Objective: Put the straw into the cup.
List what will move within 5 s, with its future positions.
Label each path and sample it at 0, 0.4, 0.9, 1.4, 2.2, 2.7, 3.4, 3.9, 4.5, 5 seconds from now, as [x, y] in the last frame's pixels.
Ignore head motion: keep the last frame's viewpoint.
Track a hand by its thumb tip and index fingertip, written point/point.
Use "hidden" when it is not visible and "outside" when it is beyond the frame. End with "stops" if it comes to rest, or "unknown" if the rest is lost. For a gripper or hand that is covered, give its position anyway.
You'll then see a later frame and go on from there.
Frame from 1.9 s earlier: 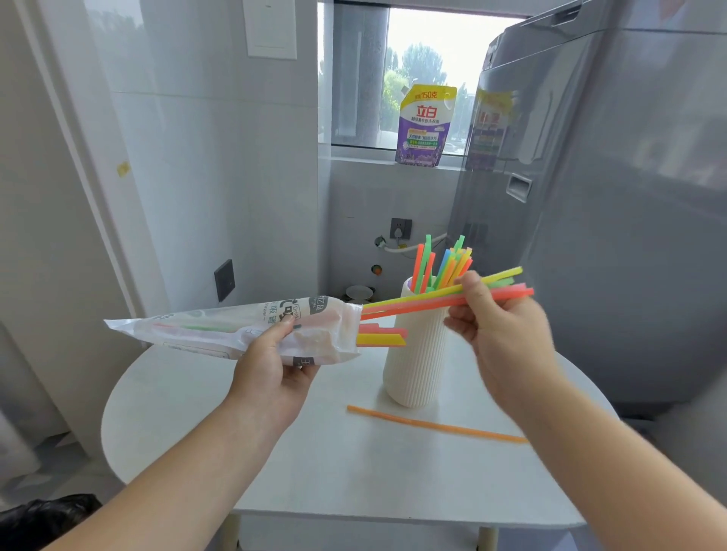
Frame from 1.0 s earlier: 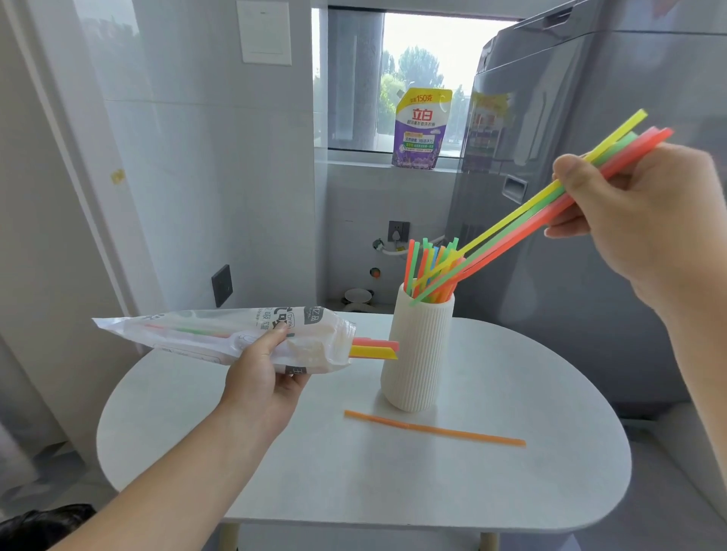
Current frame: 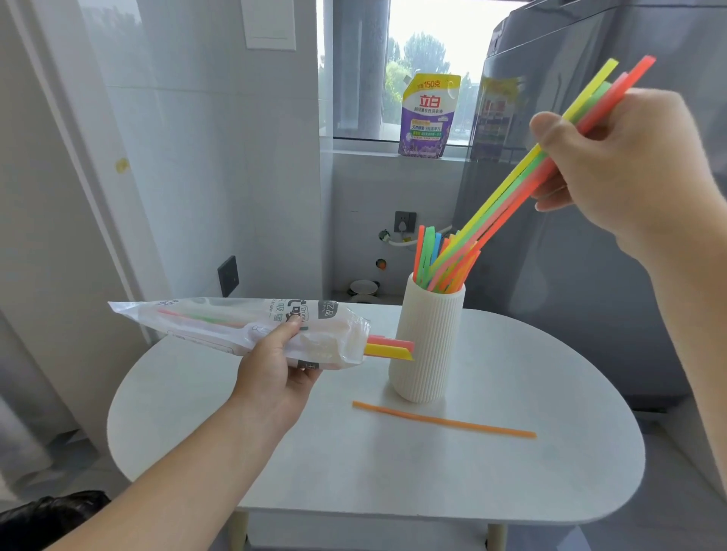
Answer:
white plastic straw bag: [252, 328] [253, 328] [253, 327] [255, 327] [237, 334] [213, 330] [246, 333] [249, 333] [229, 315] [230, 307]
bunch of yellow, green and red straws: [529, 177] [528, 171] [474, 225] [447, 270] hidden hidden hidden hidden hidden hidden
single orange straw: [443, 421] [443, 421] [443, 421] [443, 421] [442, 423] [492, 372] [542, 174] [474, 231] hidden hidden
bunch of pink and yellow straws: [374, 345] [374, 346] [374, 347] [375, 347] [359, 358] [339, 339] [368, 359] [372, 359] [368, 351] [384, 351]
left hand: [311, 316]/[304, 306] [310, 317]/[301, 306] [310, 317]/[304, 306] [311, 319]/[306, 308] [299, 327]/[294, 319] [281, 315]/[278, 308] [306, 326]/[299, 314] [308, 327]/[301, 314] [296, 309]/[291, 296] [306, 310]/[297, 293]
right hand: [546, 109]/[546, 142] [539, 104]/[542, 135] [472, 165]/[482, 183] [444, 220]/[462, 199] [431, 426]/[435, 424] [480, 376]/[483, 377] [505, 206]/[502, 217] [452, 248]/[464, 247] [428, 320]/[410, 372] [398, 340]/[394, 360]

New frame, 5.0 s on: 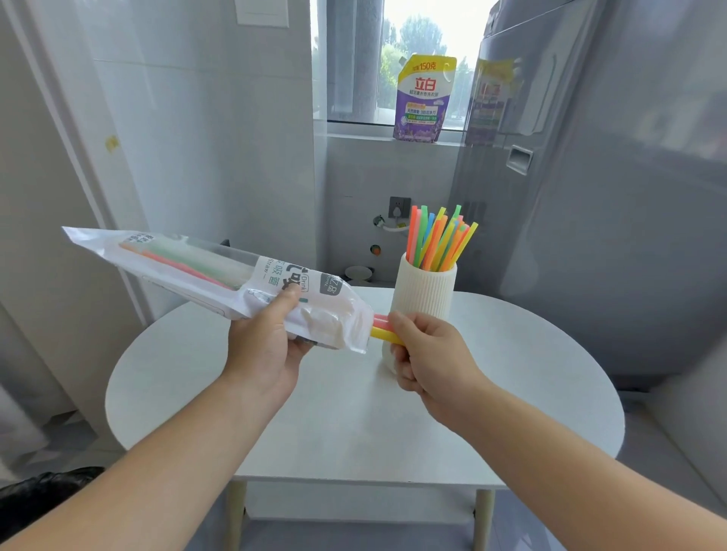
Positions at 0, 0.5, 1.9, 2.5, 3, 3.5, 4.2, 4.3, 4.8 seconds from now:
white plastic straw bag: [225, 284] [234, 301] [237, 308] [248, 308] stops
bunch of pink and yellow straws: [377, 327] [375, 306] [496, 249] [570, 188] [536, 137] [523, 138] [462, 190] [454, 203] [442, 240]
bunch of pink and green straws: hidden [365, 324] [356, 312] [368, 327] [368, 330] stops
left hand: [301, 287]/[292, 271] [297, 287]/[289, 278] [299, 294]/[292, 288] [308, 301]/[301, 290] [307, 302]/[296, 290] [309, 301]/[298, 289] [308, 302]/[299, 291] stops
right hand: [391, 316]/[387, 335] [426, 289]/[425, 299] [526, 215]/[515, 228] [593, 134]/[576, 158] [546, 93]/[528, 114] [527, 96]/[515, 120] [448, 141]/[462, 160] [435, 154]/[457, 173] [431, 169]/[458, 128]

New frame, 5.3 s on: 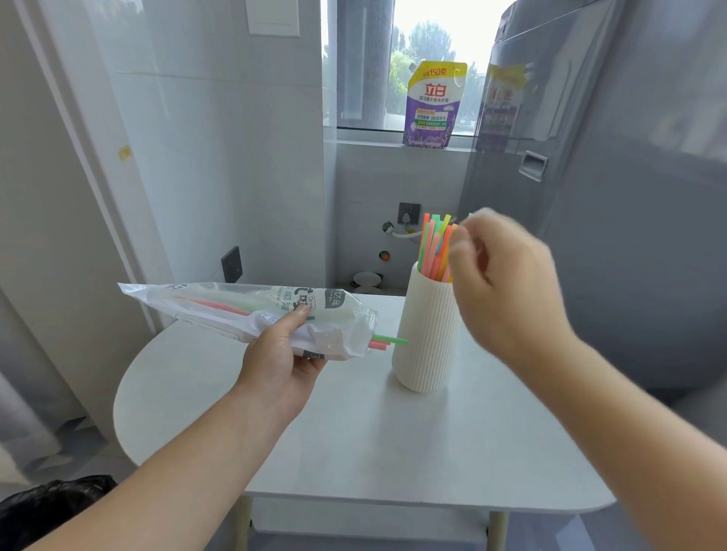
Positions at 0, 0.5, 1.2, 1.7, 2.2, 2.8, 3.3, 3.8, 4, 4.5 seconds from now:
white plastic straw bag: [258, 315] [244, 293] [247, 315] [260, 321] [248, 320] [247, 322] [248, 323] [253, 321] stops
bunch of pink and green straws: [379, 342] [382, 337] [385, 328] [397, 324] [447, 275] [550, 200] [580, 148] [526, 149] [491, 179] [449, 241]
bunch of green straws with one pink straw: hidden hidden hidden hidden hidden [361, 311] [368, 322] [372, 325] stops
right hand: [464, 232]/[463, 261] [391, 344]/[397, 359] [417, 324]/[424, 327] [412, 313]/[407, 310] [476, 253]/[465, 256] [584, 152]/[573, 164] [608, 88]/[596, 108] [524, 111]/[526, 122] [487, 143]/[492, 158] [437, 221]/[469, 169]

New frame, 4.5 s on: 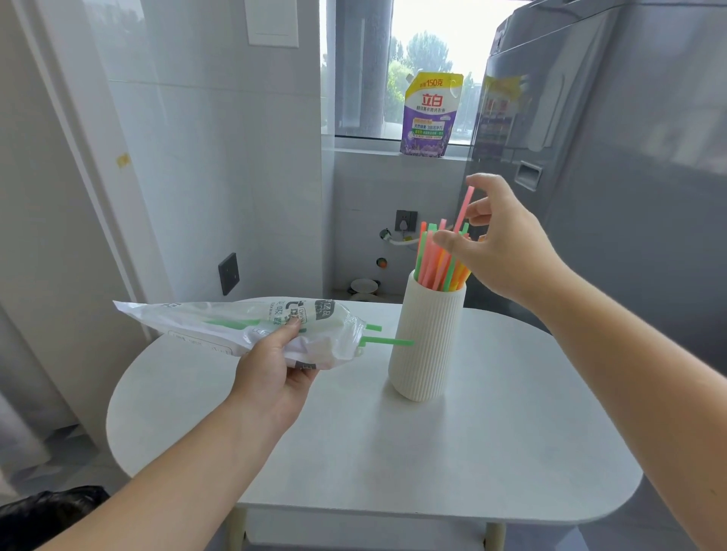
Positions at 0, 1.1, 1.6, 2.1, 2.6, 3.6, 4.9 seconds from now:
white plastic straw bag: [252, 328] [253, 305] [263, 278] [272, 292] [265, 319] [266, 326] [264, 325]
bunch of green straws with one pink straw: [371, 337] [394, 351] [411, 381] [416, 370] [403, 339] [431, 293] [535, 152]
left hand: [310, 321]/[305, 309] [318, 307]/[315, 294] [344, 311]/[335, 282] [338, 313]/[334, 298] [328, 319]/[327, 313] [324, 317]/[326, 312] [324, 316]/[320, 308]
right hand: [433, 230]/[465, 180] [430, 334]/[403, 361] [398, 364]/[388, 360] [405, 353]/[392, 356] [412, 337]/[412, 334] [471, 272]/[459, 279] [521, 122]/[526, 143]

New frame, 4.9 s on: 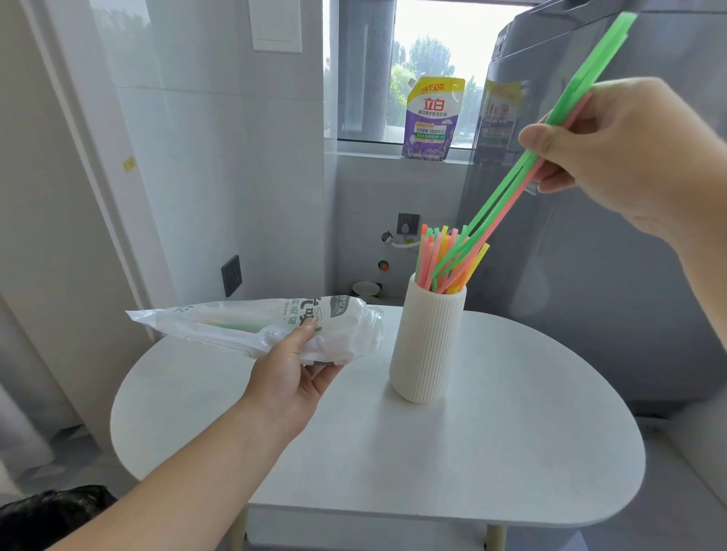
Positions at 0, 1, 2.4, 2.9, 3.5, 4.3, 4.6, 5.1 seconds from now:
white plastic straw bag: [266, 326] [270, 327] [271, 328] [261, 311] [286, 274] [244, 281] [232, 287] [239, 285]
bunch of green straws with one pink straw: [534, 157] [514, 156] [446, 261] [445, 260] hidden hidden hidden hidden
bunch of orange, green and purple straws: hidden hidden [243, 326] [241, 305] [291, 287] [327, 334] [340, 335] [329, 332]
left hand: [326, 318]/[322, 309] [330, 322]/[330, 315] [330, 322]/[330, 318] [325, 305]/[325, 295] [352, 319]/[351, 298] [335, 314]/[330, 290] [329, 311]/[325, 284] [336, 313]/[334, 286]
right hand: [519, 127]/[525, 147] [505, 127]/[512, 148] [436, 243]/[432, 224] [440, 281]/[431, 316] [400, 358]/[369, 374] [402, 355]/[403, 361] [412, 351]/[407, 351] [411, 349]/[405, 351]

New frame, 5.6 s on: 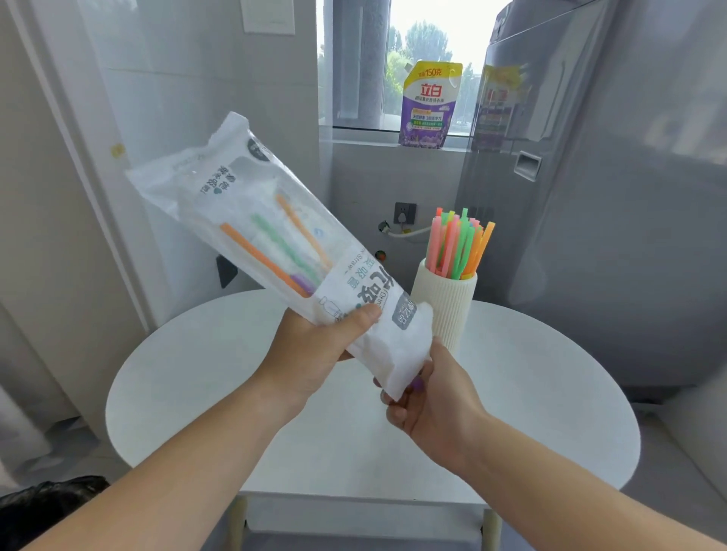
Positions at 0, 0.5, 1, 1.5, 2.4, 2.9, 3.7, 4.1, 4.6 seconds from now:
white plastic straw bag: [291, 250] [272, 240] [280, 230] [263, 225] [220, 267] [264, 295] [252, 300] [252, 299] [258, 301]
bunch of orange, green and purple straws: [329, 300] [322, 311] [319, 312] [308, 317] [372, 326] [409, 302] [594, 162] [546, 150] [510, 153]
left hand: [372, 309]/[372, 283] [353, 312]/[356, 285] [340, 315]/[348, 285] [331, 287]/[322, 265] [285, 276]/[280, 263] [319, 291]/[317, 281] [301, 287]/[301, 282] stops
right hand: [411, 342]/[380, 353] [395, 349]/[367, 363] [390, 351]/[353, 376] [372, 356]/[336, 383] [401, 327]/[394, 328] [427, 283]/[416, 286] [640, 92]/[613, 132] [550, 105]/[541, 129] [508, 106]/[503, 111]

